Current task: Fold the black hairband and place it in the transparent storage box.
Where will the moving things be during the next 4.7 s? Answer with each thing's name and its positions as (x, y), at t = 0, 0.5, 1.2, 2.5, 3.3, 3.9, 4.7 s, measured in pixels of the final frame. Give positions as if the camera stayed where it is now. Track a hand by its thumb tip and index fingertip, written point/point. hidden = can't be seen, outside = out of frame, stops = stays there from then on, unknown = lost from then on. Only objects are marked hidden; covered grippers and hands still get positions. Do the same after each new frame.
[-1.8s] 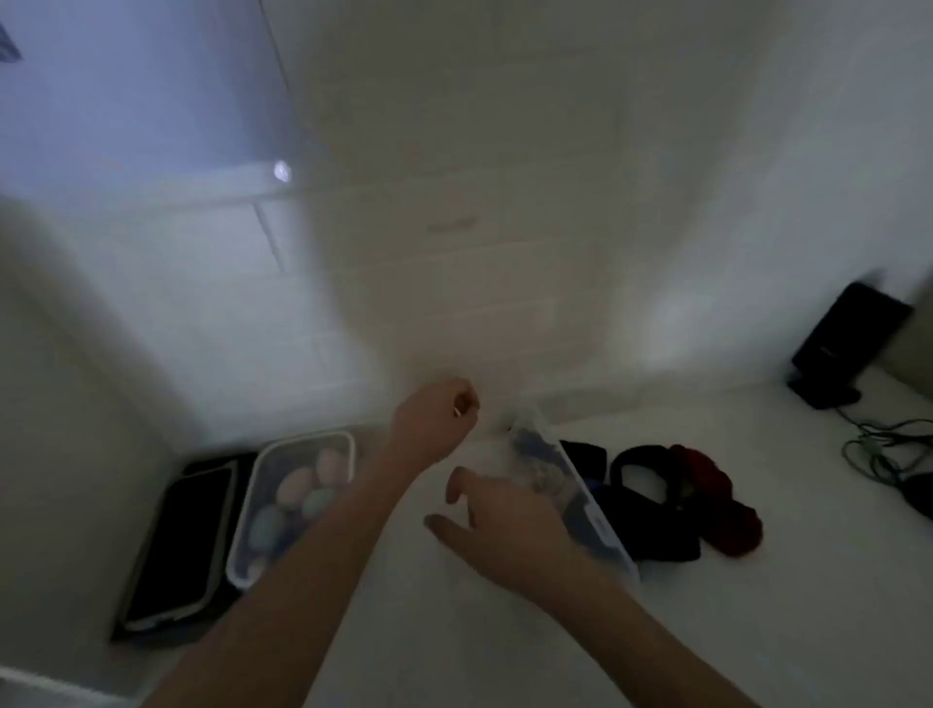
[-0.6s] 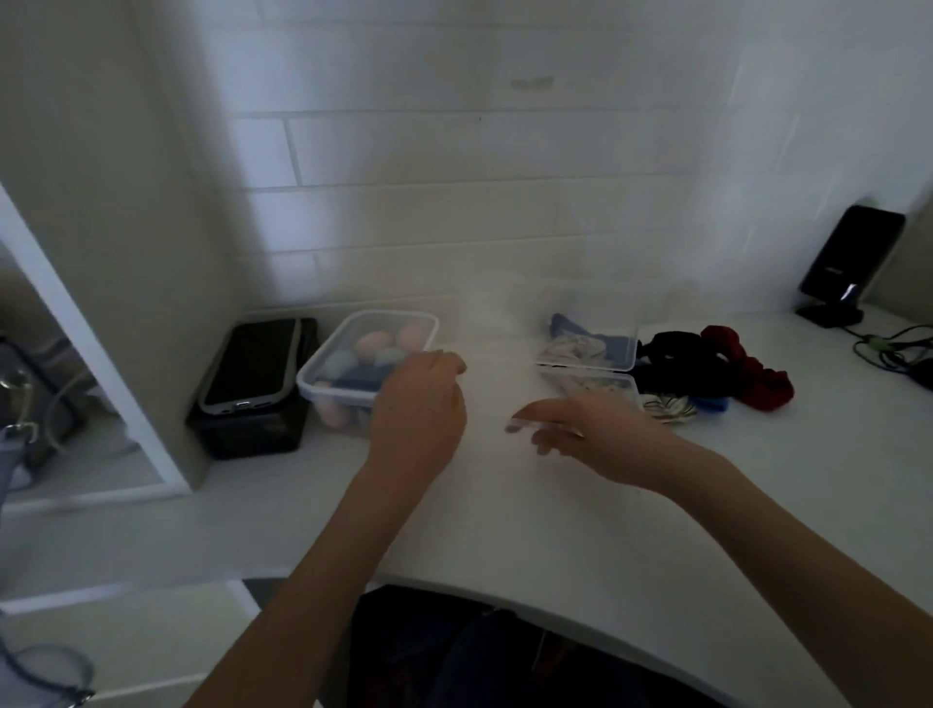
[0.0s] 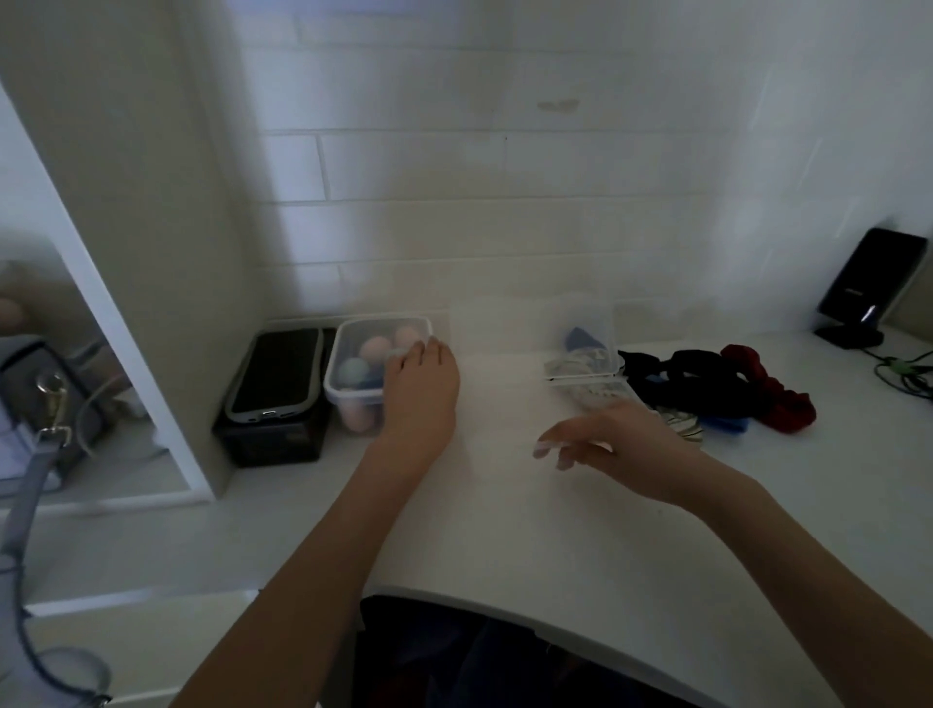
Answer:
black fabric hairband: (692, 396) (692, 396) (672, 388) (556, 302) (574, 315) (575, 280) (552, 315)
left hand: (433, 383)/(438, 344) (489, 408)/(503, 379) (581, 354)/(577, 367) (578, 334)/(556, 301) (572, 337)/(563, 343) (525, 300)/(544, 308) (545, 322)/(562, 301)
right hand: (564, 443)/(535, 448) (519, 421)/(516, 410) (661, 366)/(656, 359) (565, 279)/(551, 270) (576, 270)/(567, 274) (552, 283)/(569, 265) (546, 293)/(558, 287)

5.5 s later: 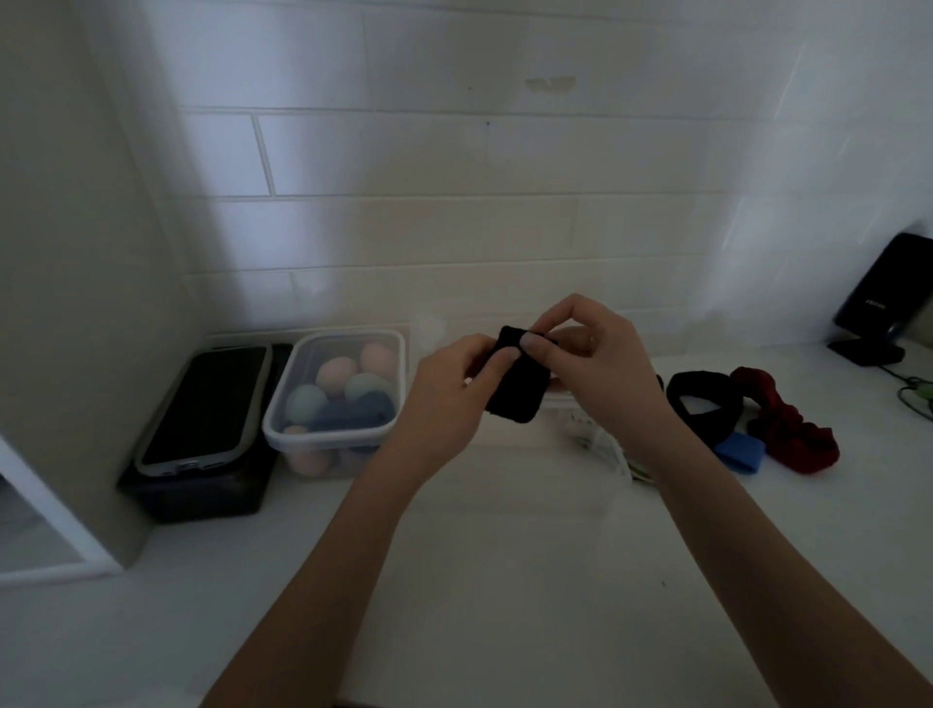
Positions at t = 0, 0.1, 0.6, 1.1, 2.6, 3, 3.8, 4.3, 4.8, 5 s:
black fabric hairband: (518, 375) (501, 380) (460, 450) (430, 468) (430, 475) (437, 478) (438, 472) (438, 482) stops
left hand: (514, 344)/(511, 372) (483, 342)/(485, 378) (409, 431)/(424, 408) (396, 453)/(409, 447) (398, 463)/(413, 463) (402, 468)/(417, 465) (406, 469)/(421, 470) stops
right hand: (525, 337)/(534, 337) (514, 344)/(514, 344) (477, 426)/(495, 413) (433, 463)/(436, 447) (517, 425)/(503, 419) (432, 464)/(433, 440) (425, 470)/(439, 432) (441, 456)/(447, 436) (428, 483)/(422, 465) (420, 494)/(433, 467)

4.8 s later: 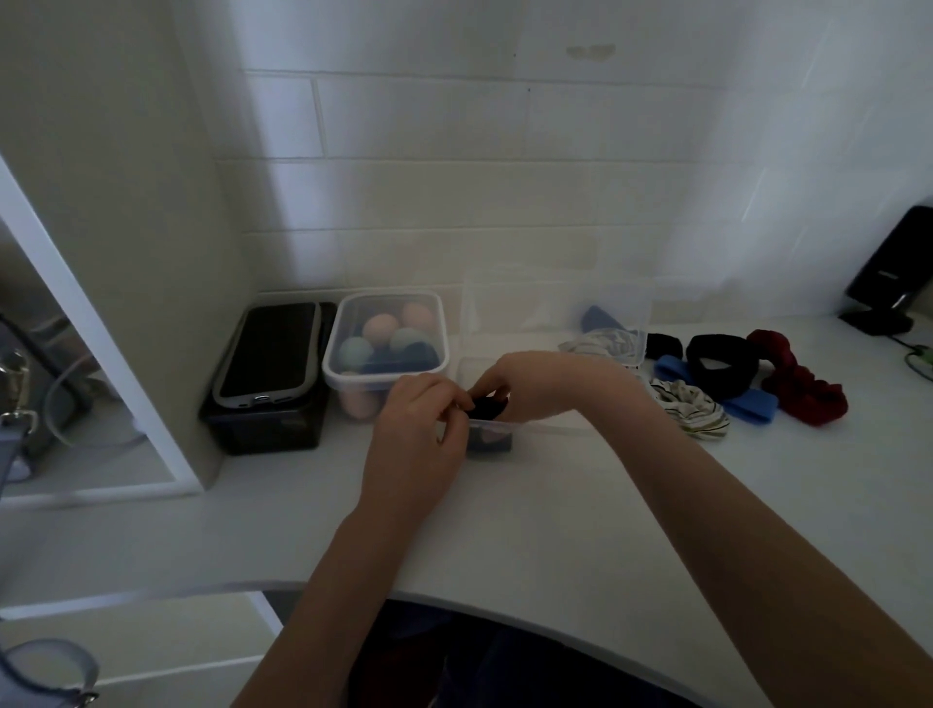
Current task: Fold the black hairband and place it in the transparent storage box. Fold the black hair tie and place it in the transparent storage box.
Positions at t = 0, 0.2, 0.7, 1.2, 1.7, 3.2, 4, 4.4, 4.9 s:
black fabric hairband: (488, 418) (484, 419) (491, 421) (500, 418) (533, 428) (513, 447) stops
black fabric hairband: (722, 363) (722, 363) (722, 363) (722, 363) (720, 361) (622, 354) (593, 360) (584, 367) (579, 378)
left hand: (452, 406)/(463, 414) (452, 405)/(465, 412) (453, 406)/(464, 411) (447, 405)/(467, 398) (502, 397)/(515, 402) (633, 366)/(644, 364) (587, 331)/(608, 365) (584, 343)/(617, 349) (594, 381)/(600, 354)
right hand: (471, 423)/(462, 411) (463, 434)/(471, 413) (489, 414)/(484, 408) (532, 365)/(531, 347) (721, 376)/(714, 358) (615, 312)/(602, 321) (604, 331)/(596, 283) (608, 359)/(575, 322) (606, 336)/(571, 301)

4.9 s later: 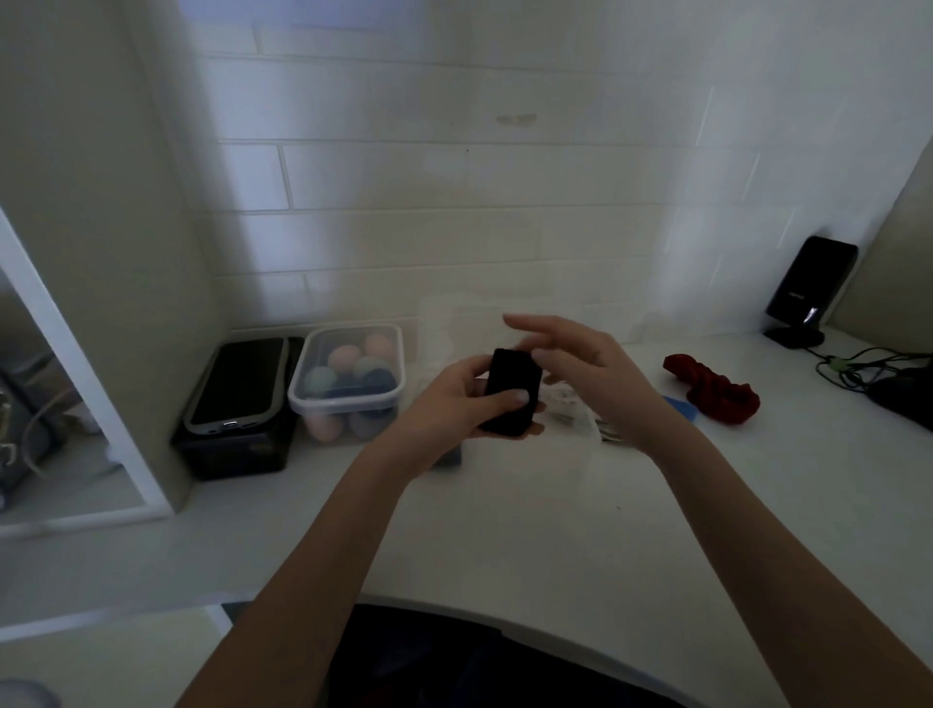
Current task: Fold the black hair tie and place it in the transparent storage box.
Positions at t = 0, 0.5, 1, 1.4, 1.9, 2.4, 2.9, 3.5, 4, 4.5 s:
black fabric hairband: (449, 454) (449, 454) (449, 454) (449, 454) (425, 449) (428, 447) (431, 452) (430, 454) (432, 458) (445, 461)
black fabric hairband: (512, 391) (507, 374) (496, 382) (503, 408) (476, 424) (473, 430) (476, 433) (475, 435) (476, 441) (485, 445)
left hand: (526, 393)/(531, 370) (512, 387)/(501, 381) (482, 396)/(491, 363) (441, 385)/(455, 383) (444, 407)/(461, 411) (464, 421)/(474, 394) (460, 421)/(471, 416) (478, 430)/(488, 405) (460, 416)/(482, 410) (470, 404)/(487, 411)
right hand: (532, 354)/(501, 326) (516, 335)/(511, 342) (488, 361)/(467, 383) (492, 393)/(490, 389) (489, 416)/(489, 418) (482, 429)/(479, 407) (469, 453)/(474, 419) (485, 440)/(482, 412) (477, 462)/(478, 422) (601, 357)/(597, 353)

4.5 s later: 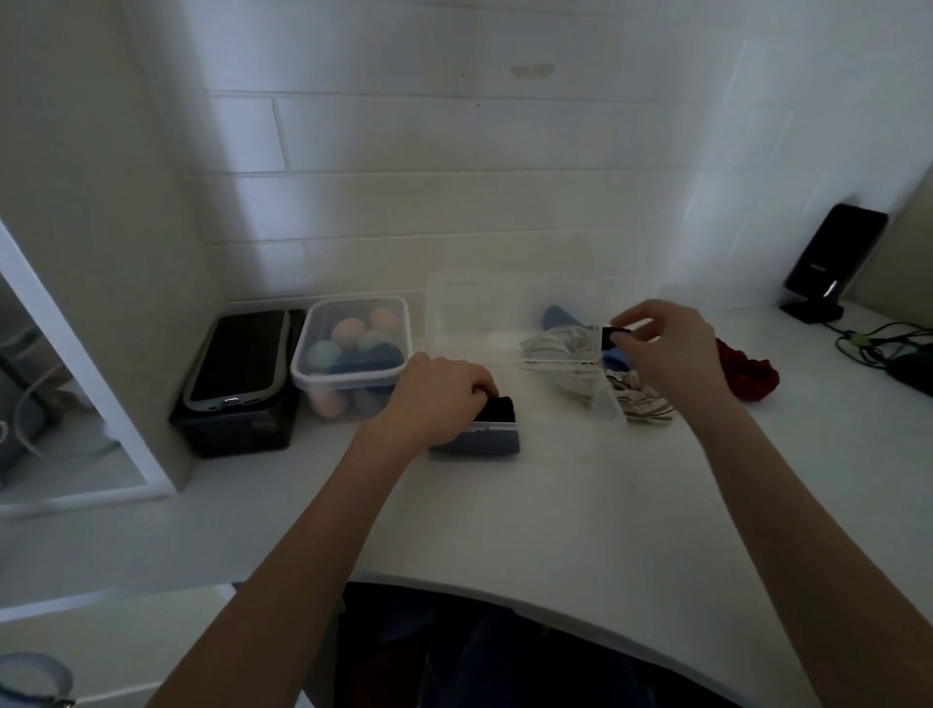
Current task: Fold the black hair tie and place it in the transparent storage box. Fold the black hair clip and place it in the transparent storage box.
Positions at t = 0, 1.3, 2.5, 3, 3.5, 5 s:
black fabric hairband: (606, 336) (638, 297) (573, 357) (580, 367) (579, 361) (580, 352)
left hand: (480, 381)/(497, 387) (474, 349)/(504, 355) (571, 382)/(558, 305) (544, 354)/(564, 310) (560, 346)/(580, 338) (553, 354)/(558, 349)
right hand: (617, 332)/(613, 328) (646, 293)/(636, 298) (550, 352)/(568, 342) (573, 340)/(569, 328) (576, 335)/(575, 321) (558, 350)/(556, 321)

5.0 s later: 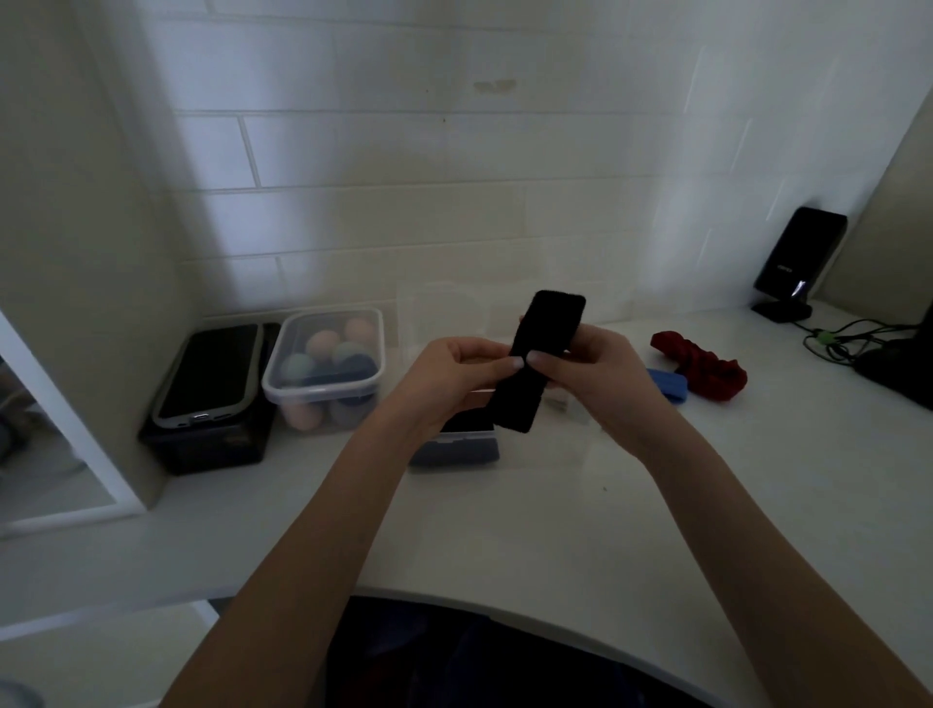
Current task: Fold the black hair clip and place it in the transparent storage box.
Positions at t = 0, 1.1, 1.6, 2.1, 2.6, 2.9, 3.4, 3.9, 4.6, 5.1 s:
black fabric hairband: (536, 359) (521, 370) (517, 365) (517, 418) (513, 421) (514, 422) stops
left hand: (521, 361)/(526, 356) (527, 377)/(525, 339) (529, 391)/(513, 336) (459, 417)/(476, 407) (468, 423)/(494, 415) (471, 429)/(495, 433) (469, 429)/(502, 440) (475, 425)/(504, 421) stops
right hand: (526, 357)/(523, 328) (552, 348)/(516, 318) (518, 346)/(540, 329) (509, 401)/(515, 386) (507, 412)/(500, 389) (533, 407)/(494, 398) (522, 426)/(513, 404) (509, 424)/(495, 412) (506, 449)/(492, 418) (508, 440)/(487, 413)

